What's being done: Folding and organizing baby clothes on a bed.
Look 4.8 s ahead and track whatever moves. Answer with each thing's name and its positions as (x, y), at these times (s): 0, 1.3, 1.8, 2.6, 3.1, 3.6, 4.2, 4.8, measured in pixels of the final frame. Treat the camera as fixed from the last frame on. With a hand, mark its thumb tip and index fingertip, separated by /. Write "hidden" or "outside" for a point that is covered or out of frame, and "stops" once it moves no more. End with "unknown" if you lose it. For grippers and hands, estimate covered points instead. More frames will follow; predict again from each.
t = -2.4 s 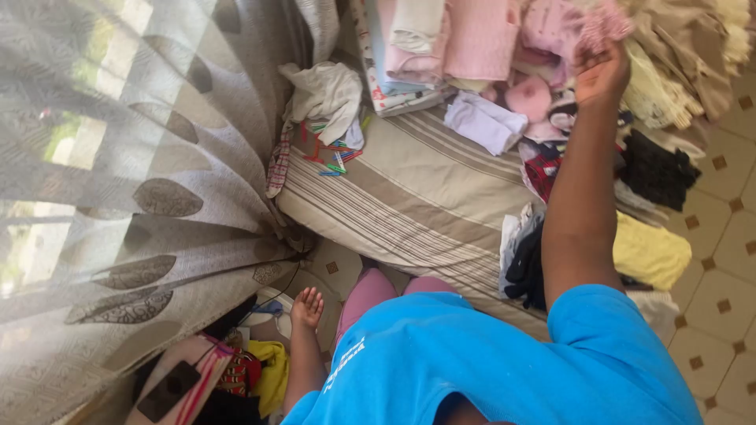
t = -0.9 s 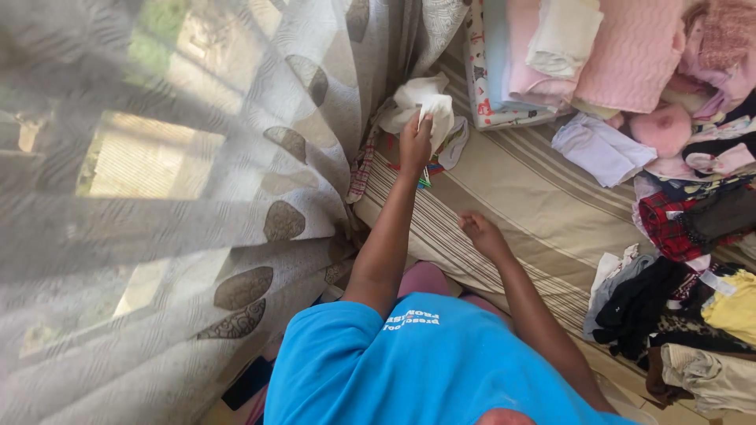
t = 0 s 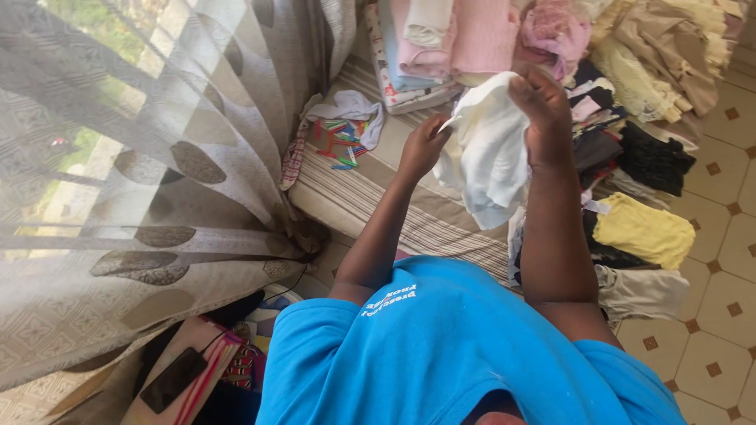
white buttoned baby cardigan: (490, 148) (538, 132) (538, 122) (502, 101) (511, 102) (497, 70) (523, 107) (524, 103)
left hand: (449, 134)/(450, 119) (533, 186)/(536, 194) (531, 179)/(529, 182) (456, 46)/(455, 50) (532, 103)/(532, 93) (524, 116)/(546, 82) (494, 74)/(501, 54) (557, 161)/(561, 145)
right hand: (515, 80)/(504, 86) (495, 73)/(498, 69) (498, 50)/(499, 40) (723, 166)/(727, 170) (490, 130)/(482, 122) (538, 96)/(527, 77) (568, 100)/(552, 79) (533, 89)/(526, 88)

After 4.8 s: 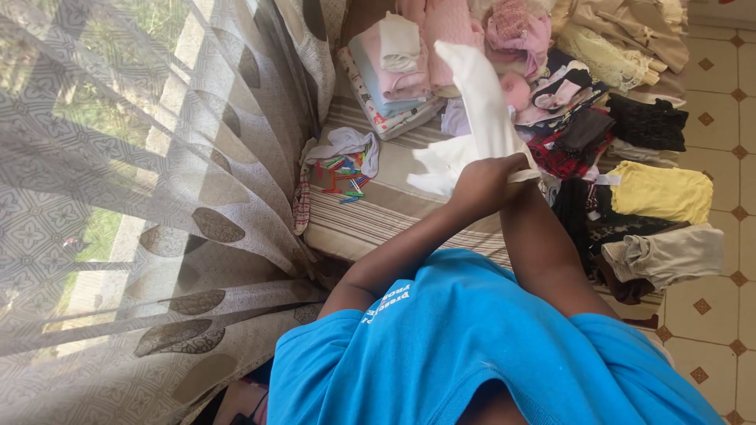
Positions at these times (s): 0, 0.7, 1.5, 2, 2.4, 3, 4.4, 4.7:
white buttoned baby cardigan: (478, 136) (467, 160) (444, 123) (445, 140) (437, 116) (497, 123) (433, 147) (435, 152)
left hand: (525, 185)/(524, 168) (467, 115)/(462, 103) (394, 79)/(400, 88) (433, 90)/(443, 82) (428, 96)/(408, 66) (412, 128)/(401, 123) (424, 98)/(429, 89) (437, 103)/(436, 86)
right hand: (483, 119)/(477, 118) (497, 121)/(488, 115) (623, 103)/(620, 97) (456, 140)/(469, 104) (443, 61)/(448, 64) (609, 2)/(602, 8) (438, 102)/(440, 94) (444, 100)/(454, 84)

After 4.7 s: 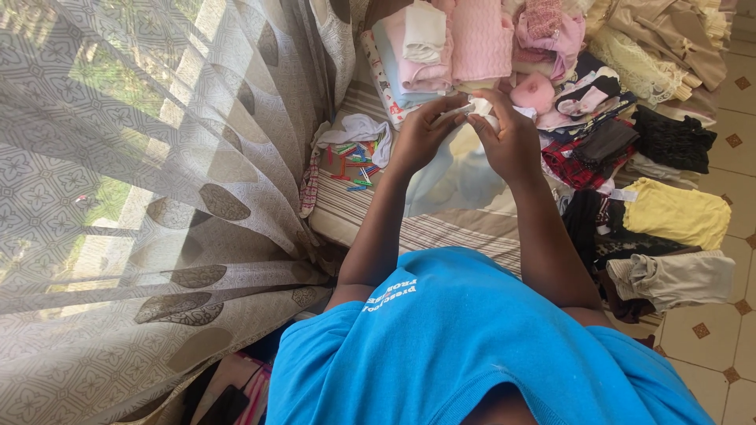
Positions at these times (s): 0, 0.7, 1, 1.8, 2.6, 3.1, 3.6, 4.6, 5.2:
white buttoned baby cardigan: (456, 165) (471, 158) (461, 151) (476, 149) (474, 163) (465, 157) (470, 179) (481, 182) (480, 179)
left hand: (462, 117)/(463, 100) (479, 134)/(475, 121) (447, 108)/(454, 101) (463, 119)/(471, 102) (471, 123)/(485, 113) (469, 115)/(474, 114) (476, 123)/(476, 121) (491, 142)/(497, 119) (478, 137)/(490, 123)
right hand: (471, 115)/(482, 99) (491, 112)/(499, 114) (466, 140)/(465, 125) (486, 135)/(499, 113) (479, 129)/(485, 123) (491, 125)/(492, 123) (483, 135)/(490, 133) (503, 128)/(506, 129) (498, 132)/(505, 131)

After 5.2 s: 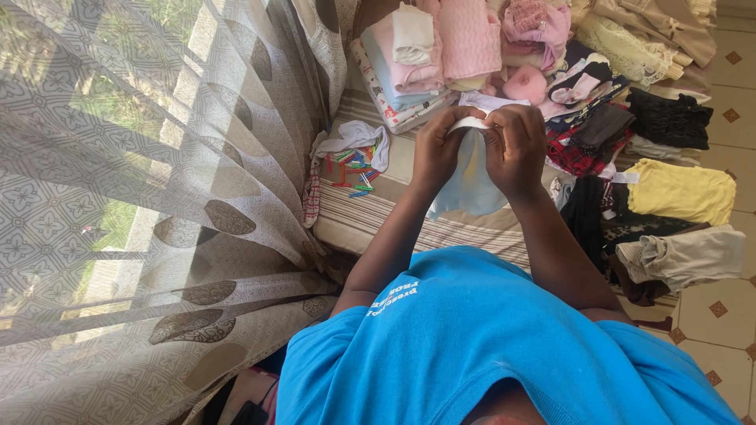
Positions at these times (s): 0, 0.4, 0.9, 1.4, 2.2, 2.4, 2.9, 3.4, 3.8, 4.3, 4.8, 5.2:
white buttoned baby cardigan: (470, 171) (470, 166) (478, 178) (464, 162) (475, 178) (462, 171) (463, 160) (474, 173) (462, 186) (463, 173) (460, 176) (461, 181)
left hand: (465, 129)/(475, 114) (470, 128)/(476, 112) (479, 131)/(480, 113) (465, 126)/(466, 107) (473, 146)/(478, 145) (460, 129)/(467, 129) (438, 121)/(445, 120) (441, 121)/(448, 132) (457, 132)/(464, 137) (448, 127)/(450, 131) (457, 128)/(459, 132) (458, 130)/(460, 123)
right hand: (484, 123)/(490, 121) (489, 118)/(492, 115) (499, 117)/(502, 113) (484, 124)/(487, 112) (469, 100)/(473, 91) (474, 117)/(486, 101) (484, 135)/(486, 122) (500, 121)/(506, 119) (468, 138)/(477, 136) (475, 135)/(476, 127) (473, 137)/(477, 128) (469, 142)/(473, 137)

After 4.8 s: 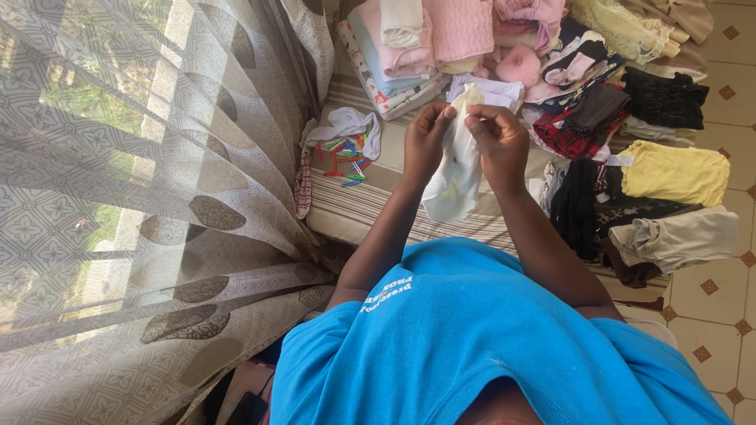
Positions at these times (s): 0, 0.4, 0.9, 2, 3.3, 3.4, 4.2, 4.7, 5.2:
white buttoned baby cardigan: (456, 159) (457, 165) (454, 176) (466, 148) (477, 158) (479, 161) (461, 146) (468, 167) (459, 169)
left hand: (453, 109)/(455, 113) (454, 112)/(456, 104) (458, 127)/(459, 121) (461, 119)/(452, 120) (478, 137)/(467, 119) (479, 148)/(474, 135) (461, 126)/(460, 121) (461, 126)/(461, 113) (466, 127)/(466, 116)
right hand: (470, 119)/(473, 110) (465, 124)/(469, 119) (465, 132)/(475, 127) (475, 126)/(480, 117) (498, 110)/(496, 103) (504, 108)/(501, 101) (474, 133)/(475, 118) (488, 122)/(497, 117) (478, 125)/(482, 118)

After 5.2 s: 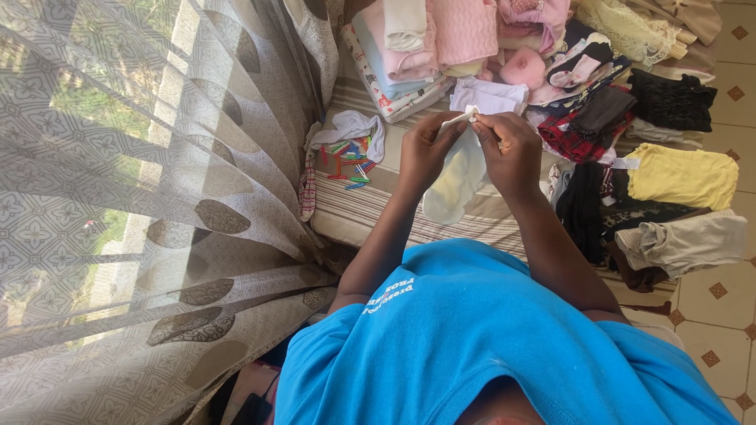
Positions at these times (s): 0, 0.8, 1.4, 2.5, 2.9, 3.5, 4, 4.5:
white buttoned baby cardigan: (457, 169) (456, 178) (457, 171) (461, 181) (474, 159) (441, 178) (444, 189) (447, 141)
left hand: (463, 126)/(463, 116) (458, 137)/(470, 122) (457, 137)/(468, 122) (458, 129)/(461, 122) (474, 160)/(467, 119) (438, 140)/(435, 138) (376, 186)/(376, 181) (384, 185)/(392, 173)
right hand: (475, 124)/(478, 117) (471, 136)/(477, 122) (472, 124)/(473, 117) (474, 135)/(476, 129) (500, 122)/(505, 117) (471, 175)/(477, 160) (501, 179)/(491, 169) (513, 170)/(501, 168)

